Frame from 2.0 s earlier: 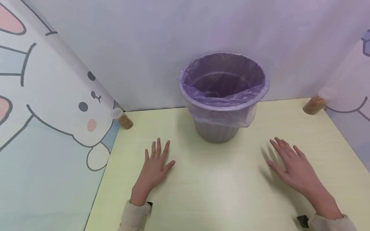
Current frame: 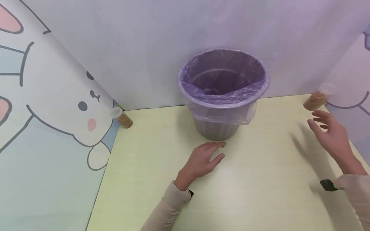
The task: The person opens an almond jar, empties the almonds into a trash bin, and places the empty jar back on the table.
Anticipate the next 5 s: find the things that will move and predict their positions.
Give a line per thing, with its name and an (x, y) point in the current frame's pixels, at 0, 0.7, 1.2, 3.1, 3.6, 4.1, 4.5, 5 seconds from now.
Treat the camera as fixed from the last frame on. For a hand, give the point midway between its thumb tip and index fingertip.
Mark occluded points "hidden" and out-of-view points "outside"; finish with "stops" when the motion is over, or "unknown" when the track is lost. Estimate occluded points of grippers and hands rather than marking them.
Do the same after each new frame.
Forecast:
clear lidded almond jar: (319, 98) (319, 98) (319, 98) hidden (313, 101) (308, 108) (304, 118) (300, 129)
left hand: (226, 152) (243, 152) (252, 149) (281, 132) (287, 128) (292, 126) (296, 124) (301, 128)
right hand: (317, 115) (324, 112) (326, 109) unknown

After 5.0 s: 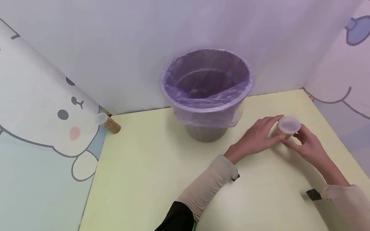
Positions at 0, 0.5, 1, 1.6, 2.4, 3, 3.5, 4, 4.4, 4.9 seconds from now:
clear lidded almond jar: (286, 128) (284, 135) (274, 144) (258, 151) (237, 156) (230, 156) (226, 154) (223, 157) (219, 159) (216, 160)
left hand: (288, 126) (288, 132) (281, 142) (264, 150) (238, 154) (225, 154) (218, 152) (215, 155) (213, 157) (212, 156)
right hand: (288, 133) (286, 141) (276, 150) (263, 158) (242, 161) (232, 159) (229, 156) (225, 159) (221, 162) (219, 163)

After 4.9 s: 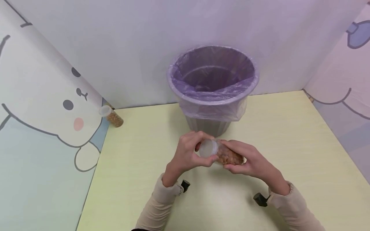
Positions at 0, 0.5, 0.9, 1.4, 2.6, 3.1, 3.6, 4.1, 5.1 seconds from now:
clear lidded almond jar: (221, 153) (220, 153) (219, 151) (220, 151) (225, 170) (223, 163) (222, 161) (222, 165) (221, 156)
left hand: (217, 149) (217, 148) (216, 145) (215, 145) (225, 164) (217, 154) (216, 151) (216, 157) (211, 148)
right hand: (222, 156) (223, 155) (222, 155) (223, 155) (224, 176) (219, 171) (215, 165) (217, 169) (219, 158)

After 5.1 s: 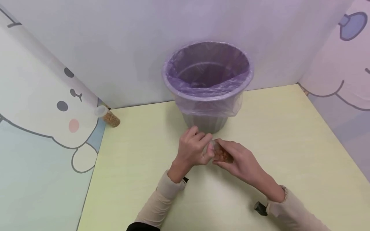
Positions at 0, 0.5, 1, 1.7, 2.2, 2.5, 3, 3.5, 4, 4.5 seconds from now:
clear lidded almond jar: (218, 152) (223, 150) (224, 148) (220, 147) (220, 142) (220, 142) (219, 144) (220, 144) stops
left hand: (208, 144) (215, 141) (217, 144) (212, 143) (213, 142) (211, 141) (211, 144) (213, 144) (212, 145) (212, 148)
right hand: (216, 154) (220, 153) (223, 152) (221, 150) (222, 146) (222, 146) (222, 148) stops

